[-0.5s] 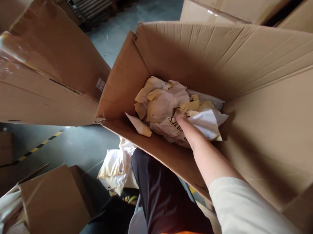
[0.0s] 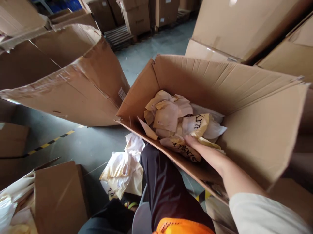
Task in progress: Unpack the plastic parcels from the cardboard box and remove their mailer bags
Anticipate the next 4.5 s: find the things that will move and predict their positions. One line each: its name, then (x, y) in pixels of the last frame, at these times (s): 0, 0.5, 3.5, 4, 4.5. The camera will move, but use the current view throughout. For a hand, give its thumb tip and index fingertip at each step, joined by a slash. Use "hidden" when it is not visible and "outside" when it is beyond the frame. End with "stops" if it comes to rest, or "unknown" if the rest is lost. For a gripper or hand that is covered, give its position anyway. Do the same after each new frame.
white and yellow mailer bag with black lettering: (186, 148) (187, 137) (163, 187) (163, 223) (167, 207)
pink plastic inner package: hidden hidden hidden (175, 214) (203, 230)
right hand: (180, 135)/(182, 135) (202, 126)/(203, 128) outside/(168, 233) outside/(186, 196) outside/(220, 208)

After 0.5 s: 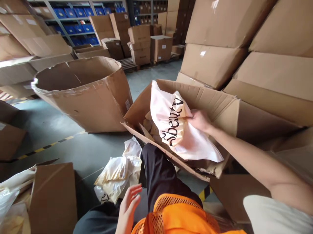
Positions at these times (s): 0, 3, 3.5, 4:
white and yellow mailer bag with black lettering: (176, 127) (161, 153) (161, 181) (163, 180)
pink plastic inner package: hidden hidden (168, 165) (178, 140)
left hand: (137, 194)/(140, 187) (161, 184)/(159, 183) (156, 189)/(145, 179) (153, 192)/(147, 186)
right hand: (184, 119)/(185, 121) (163, 194)/(164, 188) (175, 172)/(175, 155) (197, 139)/(186, 135)

